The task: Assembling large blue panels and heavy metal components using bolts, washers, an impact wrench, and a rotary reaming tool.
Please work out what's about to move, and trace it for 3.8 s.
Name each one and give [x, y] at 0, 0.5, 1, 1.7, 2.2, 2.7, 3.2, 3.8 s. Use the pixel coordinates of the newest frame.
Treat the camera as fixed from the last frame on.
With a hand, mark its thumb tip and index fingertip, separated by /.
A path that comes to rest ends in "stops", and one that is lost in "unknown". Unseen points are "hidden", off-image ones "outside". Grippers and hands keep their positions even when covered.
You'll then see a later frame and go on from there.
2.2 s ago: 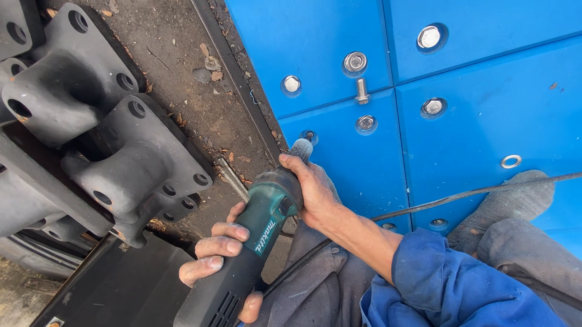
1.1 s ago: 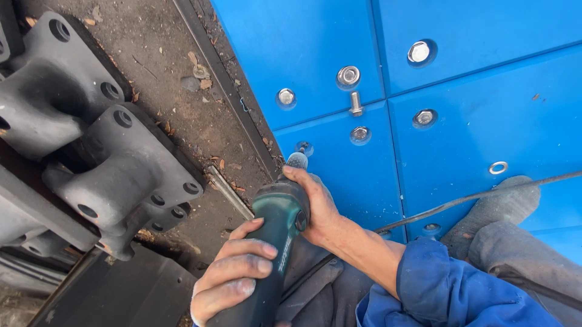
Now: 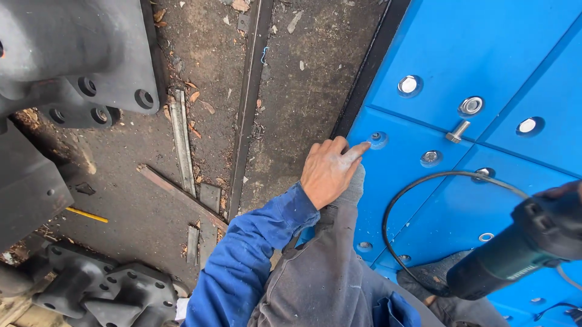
green Makita die grinder: [527, 243] [471, 166] [329, 190] [314, 214] [322, 214] [318, 206] [325, 206] [338, 204]
left hand: [359, 161]/[367, 144] [377, 239]/[377, 174] [289, 299]/[266, 209] [324, 297]/[297, 250] [331, 293]/[308, 254] [312, 285]/[286, 238] [327, 285]/[305, 233] [362, 275]/[339, 226]
right hand: [558, 181]/[528, 190] [565, 104]/[531, 111] [407, 119]/[379, 121] [352, 156]/[337, 160] [357, 154]/[340, 156] [357, 153]/[341, 155] [361, 154]/[341, 156] [363, 151]/[345, 155]

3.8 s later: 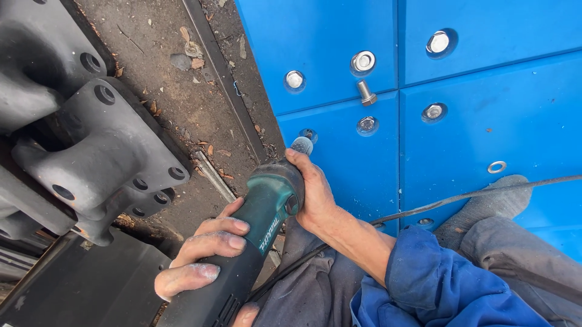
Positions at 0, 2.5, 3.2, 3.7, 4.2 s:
green Makita die grinder: [258, 223] outside outside outside outside
silver hex bolt: [366, 94] [366, 94] [340, 81] [316, 107] [296, 124]
left hand: [258, 297]/[207, 264] [296, 143]/[300, 113] [339, 112]/[326, 76] [321, 112]/[317, 101] [288, 126]/[294, 120]
right hand: [294, 151]/[280, 161] [551, 39]/outside outside outside [581, 47]/outside

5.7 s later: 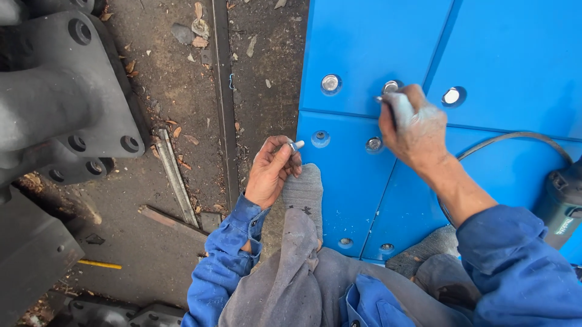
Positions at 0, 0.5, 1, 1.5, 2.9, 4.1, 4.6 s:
silver hex bolt: [296, 145] [309, 144] [314, 137] [317, 136] hidden hidden [323, 131]
left hand: [285, 147]/[290, 144] [299, 147]/[303, 141] [310, 136]/[312, 135] [315, 135]/[304, 135] [302, 126]/[298, 112] [297, 127]/[295, 112] [296, 126]/[294, 110]
right hand: [378, 109]/[381, 104] [329, 137]/[339, 139] [341, 135]/[348, 133] [322, 147]/[318, 132] [334, 149]/[320, 134] [328, 148]/[319, 138] [311, 142]/[324, 138]

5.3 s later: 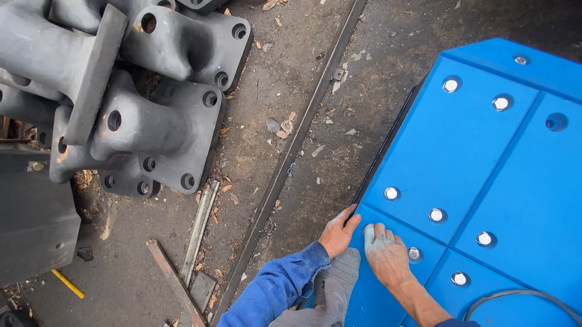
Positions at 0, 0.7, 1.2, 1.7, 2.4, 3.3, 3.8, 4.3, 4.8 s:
black cordless impact wrench: hidden hidden hidden hidden hidden outside outside outside [430, 288]
silver hex bolt: hidden hidden hidden hidden [373, 242] [390, 247] [390, 247] [390, 247] hidden
left hand: [358, 217]/[354, 205] [357, 212]/[354, 200] [355, 213]/[351, 202] [355, 225]/[350, 214] [371, 250]/[366, 238] [357, 252]/[344, 246] [362, 249]/[364, 244] [380, 242]/[374, 235] [364, 217]/[359, 211]
right hand: [368, 238]/[374, 233] [374, 240]/[368, 231] [369, 236]/[369, 226] [375, 251]/[372, 237] [378, 252]/[380, 241] outside unknown

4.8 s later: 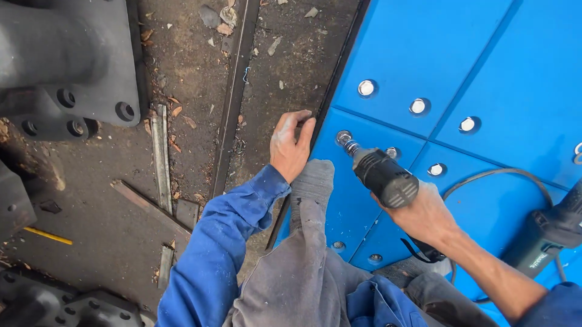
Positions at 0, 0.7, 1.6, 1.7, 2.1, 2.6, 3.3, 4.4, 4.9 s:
black cordless impact wrench: [396, 189] [378, 182] [371, 191] [370, 192] [371, 190] [370, 191] [370, 190] [364, 183] [362, 181]
left hand: [315, 127]/[311, 121] [307, 146]/[309, 135] [314, 149]/[308, 132] [313, 150]/[307, 133] [313, 150]/[307, 132] [312, 151]/[305, 133] [312, 150]/[305, 132] [313, 147]/[307, 128] [314, 143]/[308, 126]
right hand: [376, 199]/[384, 193] [370, 183]/[378, 171] [364, 186]/[378, 175] [363, 187]/[376, 175] [360, 186]/[375, 171] [358, 186]/[373, 171] [358, 184]/[374, 170] [358, 176]/[374, 165] [361, 174]/[376, 163]

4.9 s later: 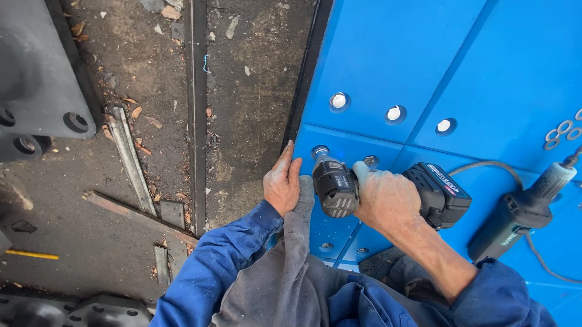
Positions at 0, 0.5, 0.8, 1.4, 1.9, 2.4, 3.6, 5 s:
green Makita die grinder: [517, 216] [517, 216] [517, 216] [517, 216] [517, 216] [512, 221] [534, 232] hidden
black cordless impact wrench: [353, 191] [415, 252] [455, 260] [577, 278] outside outside stops
left hand: [298, 162]/[290, 143] [297, 163]/[288, 143] [297, 163]/[281, 141] [294, 149]/[260, 127] [380, 147]/[372, 124] [444, 60]/[425, 32] outside unknown
right hand: [348, 194]/[363, 181] [403, 265]/[407, 227] [442, 272]/[453, 241] [555, 267]/[564, 263] outside [500, 239]/[547, 212] [504, 237]/[570, 241] unknown

